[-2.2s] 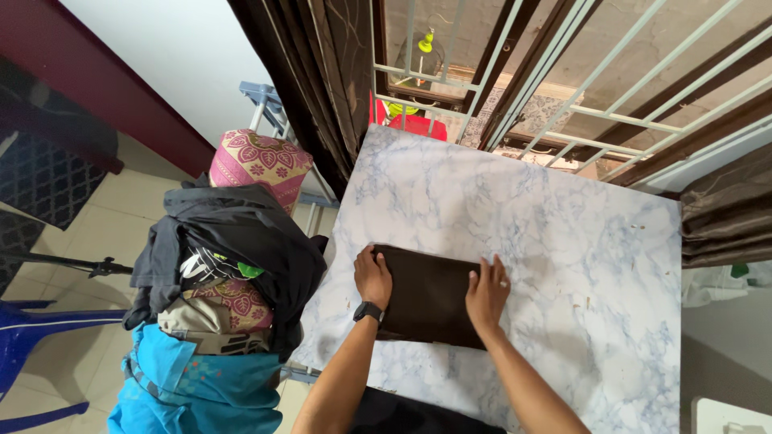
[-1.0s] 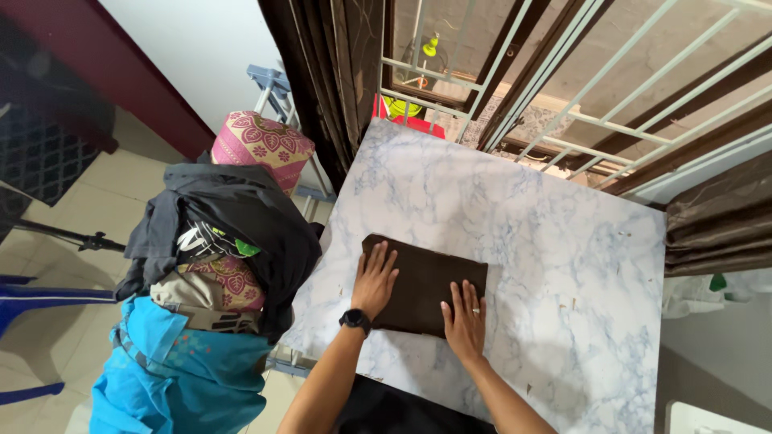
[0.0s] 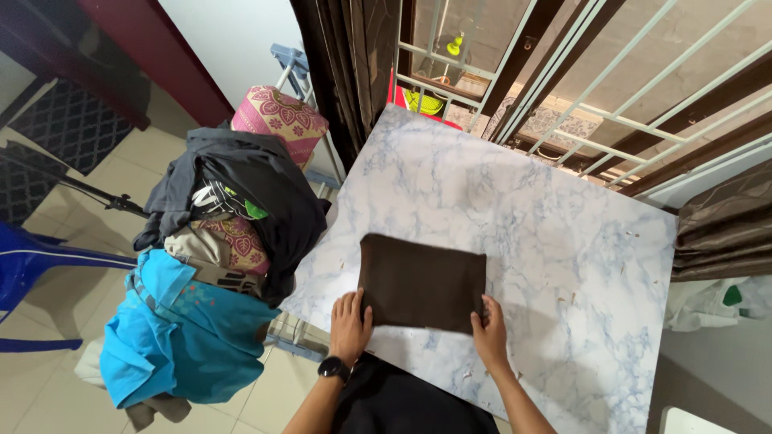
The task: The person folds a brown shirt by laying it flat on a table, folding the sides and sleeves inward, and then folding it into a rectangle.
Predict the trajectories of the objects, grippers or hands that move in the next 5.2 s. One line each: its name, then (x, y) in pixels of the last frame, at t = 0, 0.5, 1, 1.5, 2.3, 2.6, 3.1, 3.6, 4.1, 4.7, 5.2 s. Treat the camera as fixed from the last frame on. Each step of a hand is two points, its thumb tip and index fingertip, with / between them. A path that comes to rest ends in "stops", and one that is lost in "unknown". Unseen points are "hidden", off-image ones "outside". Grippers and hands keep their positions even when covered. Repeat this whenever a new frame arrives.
left hand: (366, 307)/(358, 289) (384, 257)/(381, 237) stops
right hand: (473, 312)/(483, 296) (407, 293)/(418, 267) (427, 272)/(437, 251) (458, 261)/(474, 242) (463, 268)/(473, 250) (394, 298)/(396, 272) (463, 285)/(473, 267) (398, 301)/(402, 276) (469, 265)/(484, 248) (444, 291)/(449, 270) (425, 285)/(432, 276)

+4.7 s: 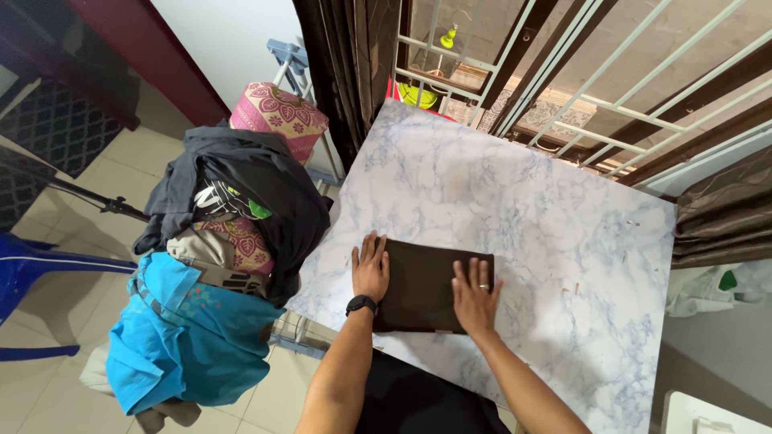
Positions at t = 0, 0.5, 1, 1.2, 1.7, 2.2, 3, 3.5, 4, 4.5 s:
right hand: (451, 286)/(454, 265) (432, 280)/(438, 272) (443, 281)/(440, 278) (480, 275)/(481, 274) (412, 303)/(421, 282) (435, 279)/(441, 271) (448, 274)/(450, 272) (428, 282)/(429, 282) (464, 270)/(461, 275) (412, 317)/(407, 305)

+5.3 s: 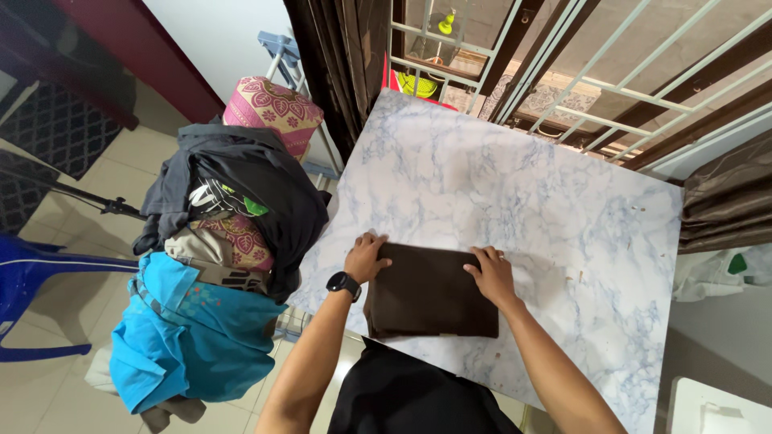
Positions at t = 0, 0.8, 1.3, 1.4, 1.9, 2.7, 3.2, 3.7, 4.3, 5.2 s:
brown printed T-shirt: (432, 292) (455, 197) (447, 240) (447, 243) (432, 272) (431, 276) (432, 288) stops
left hand: (387, 259)/(383, 235) (398, 230)/(405, 211) (387, 277)/(395, 256) (384, 278)/(393, 256) (378, 256)/(370, 251) (380, 244)/(382, 244) (390, 241)/(383, 246) (393, 224)/(393, 225) (389, 259)/(389, 260) (387, 260)/(390, 264)
right hand: (466, 266)/(473, 250) (503, 239)/(507, 232) (479, 292)/(482, 285) (474, 298)/(477, 292) (408, 341)/(405, 336) (477, 283)/(484, 279) (475, 311)/(481, 314) stops

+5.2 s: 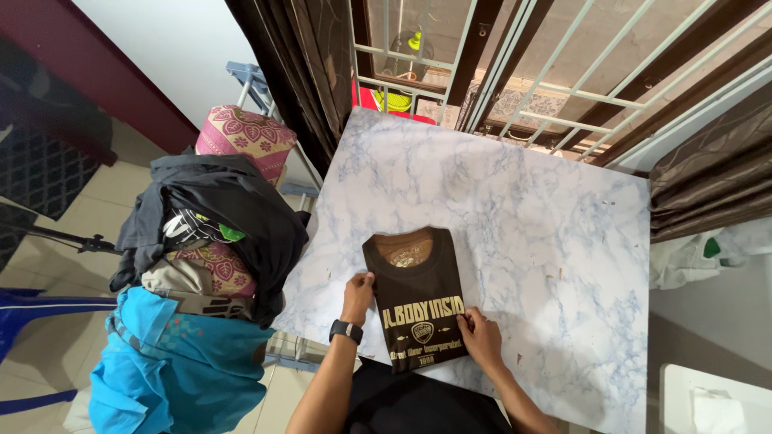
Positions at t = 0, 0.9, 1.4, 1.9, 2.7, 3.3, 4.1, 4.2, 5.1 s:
left hand: (371, 273)/(374, 277) (378, 289)/(378, 289) (368, 265)/(370, 268) (376, 247)/(366, 254) (371, 248)/(365, 240) (397, 249)/(388, 227) (399, 252)/(392, 229) (389, 260)/(370, 238) (382, 309)/(376, 314)
right hand: (458, 316)/(465, 322) (454, 310)/(462, 317) (451, 305)/(462, 317) (437, 262)/(445, 265) (442, 264)/(457, 257) (408, 259)/(409, 234) (405, 257)/(407, 235) (406, 258)/(408, 235) (449, 304)/(447, 307)

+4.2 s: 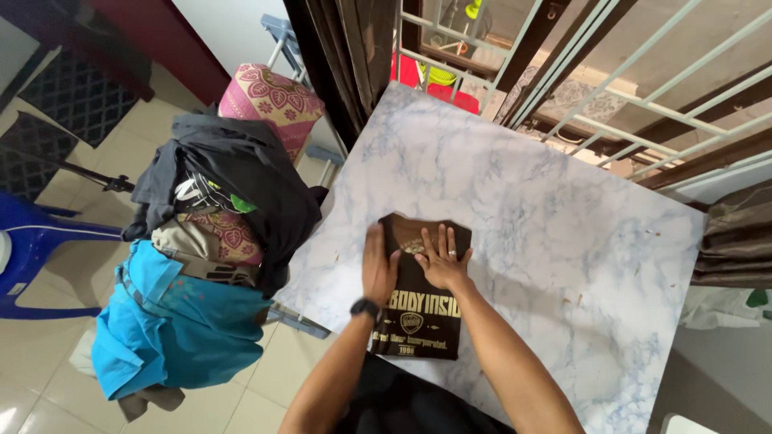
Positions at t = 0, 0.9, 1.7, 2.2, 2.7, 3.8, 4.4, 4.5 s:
left hand: (399, 256)/(383, 230) (384, 302)/(378, 306) (378, 312)/(378, 316) (373, 333)/(374, 333) (371, 342)/(371, 344) (367, 334)/(365, 336) (368, 310)/(367, 314) (369, 310)/(367, 316)
right hand: (417, 255)/(424, 232) (453, 310)/(450, 311) (449, 332)/(453, 333) (448, 352)/(450, 355) (445, 352)/(448, 360) (443, 341)/(444, 343) (446, 316)/(446, 318) (444, 316)/(445, 319)

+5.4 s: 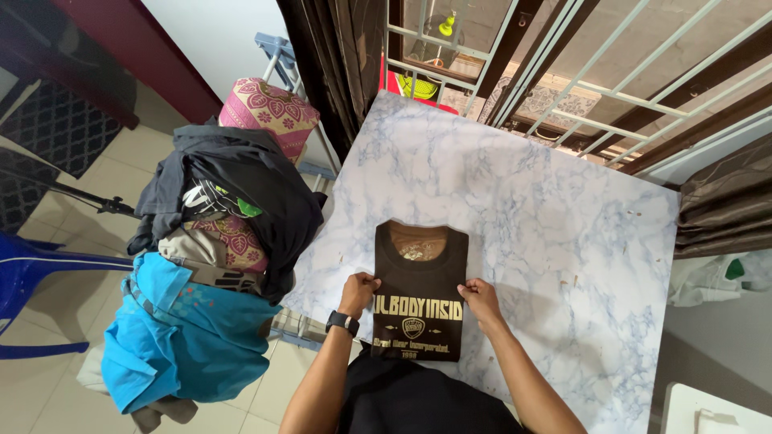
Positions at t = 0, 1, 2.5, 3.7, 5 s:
left hand: (379, 281)/(376, 284) (379, 260)/(377, 263) (377, 316)/(376, 320) (373, 346)/(372, 346) (376, 330)/(375, 334)
right hand: (457, 285)/(459, 288) (457, 261)/(457, 259) (453, 303)/(455, 309) (451, 347)/(450, 342) (451, 339)/(452, 340)

